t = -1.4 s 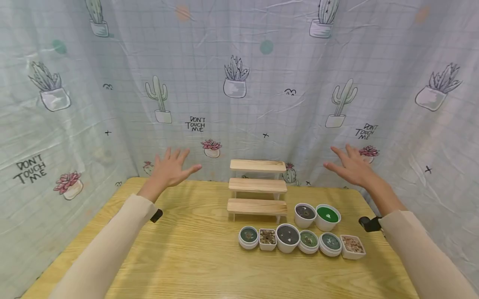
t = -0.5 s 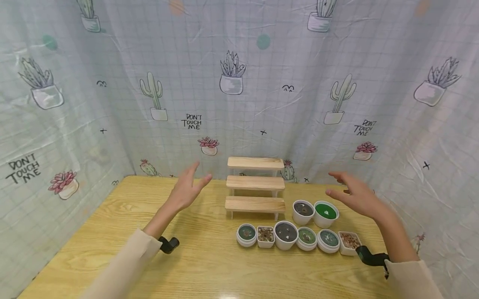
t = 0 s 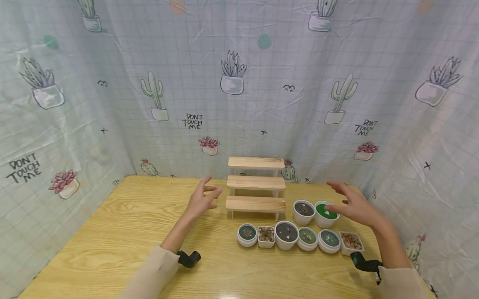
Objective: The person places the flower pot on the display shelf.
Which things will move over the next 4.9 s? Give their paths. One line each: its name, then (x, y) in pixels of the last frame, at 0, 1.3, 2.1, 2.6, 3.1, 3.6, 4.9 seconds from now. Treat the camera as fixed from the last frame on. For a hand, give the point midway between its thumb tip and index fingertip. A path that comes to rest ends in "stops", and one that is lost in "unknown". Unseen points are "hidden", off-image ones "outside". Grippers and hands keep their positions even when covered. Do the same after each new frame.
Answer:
round white pot with bright green filling: (326, 214) (326, 214) (326, 214) (327, 214) (329, 211) (329, 204) (322, 195)
left hand: (214, 182) (228, 201) stops
right hand: (326, 194) (324, 204) (322, 208) (323, 212) (326, 208) (326, 202) (319, 192)

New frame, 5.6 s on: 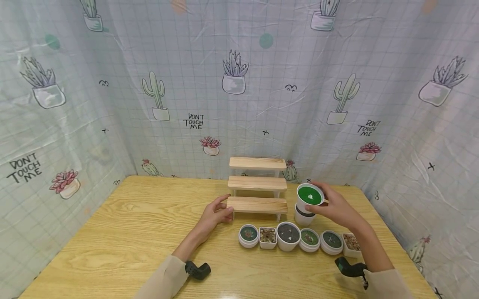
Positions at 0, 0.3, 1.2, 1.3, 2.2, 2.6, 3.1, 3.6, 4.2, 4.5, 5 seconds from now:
round white pot with bright green filling: (310, 198) (306, 195) (286, 183) (284, 181) (270, 171) (265, 165) (256, 157) (249, 152) (246, 152) stops
right hand: (307, 195) (302, 192) (282, 180) (280, 178) (266, 168) (261, 162) (252, 154) (247, 150) stops

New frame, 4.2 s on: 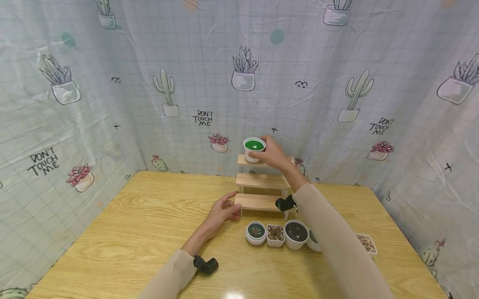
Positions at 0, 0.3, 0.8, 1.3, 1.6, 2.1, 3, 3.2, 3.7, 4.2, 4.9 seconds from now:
right hand: (253, 146) (252, 148) (252, 146) (253, 147) (258, 149) (271, 156) (308, 183) (312, 190) (315, 200) (315, 204) (314, 209)

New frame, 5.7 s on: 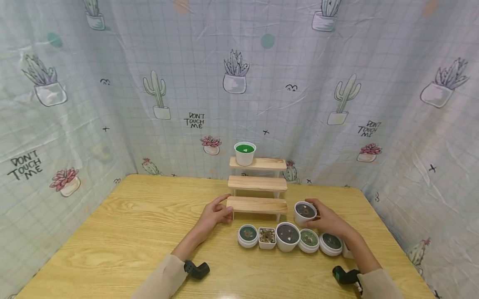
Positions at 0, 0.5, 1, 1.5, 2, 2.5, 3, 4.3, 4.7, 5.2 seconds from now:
round white pot with dark gray filling: (305, 213) (305, 214) (305, 214) (307, 211) (308, 208) (309, 204) (309, 201) (295, 178) (289, 172) (283, 167)
right hand: (303, 212) (302, 210) (302, 213) (302, 209) (305, 205) (305, 201) (305, 197) (292, 176) (286, 170) (281, 165)

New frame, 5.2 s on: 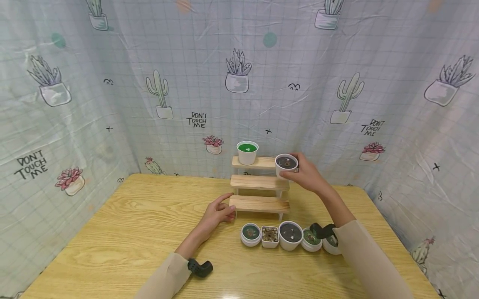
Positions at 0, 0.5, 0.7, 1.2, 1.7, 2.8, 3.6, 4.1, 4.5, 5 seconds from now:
round white pot with dark gray filling: (286, 166) (283, 160) (280, 157) (278, 154) stops
right hand: (283, 164) (280, 157) (278, 155) (276, 151) (275, 149) (276, 151) (277, 153) (288, 159) (303, 171) (326, 193)

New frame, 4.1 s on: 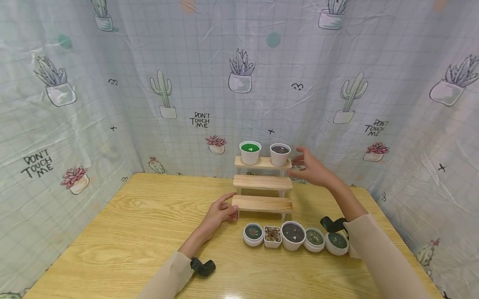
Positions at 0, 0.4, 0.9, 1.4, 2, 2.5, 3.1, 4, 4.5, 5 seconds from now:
square white pot with pinkish pebbles: hidden (360, 245) (360, 245) (360, 245) (360, 245) (359, 246) (358, 243) (361, 240) (361, 234) (361, 230)
right hand: (291, 159) (306, 171) (329, 194) (342, 214) (352, 235) (354, 243) (355, 242) (359, 240) (360, 234) (358, 229)

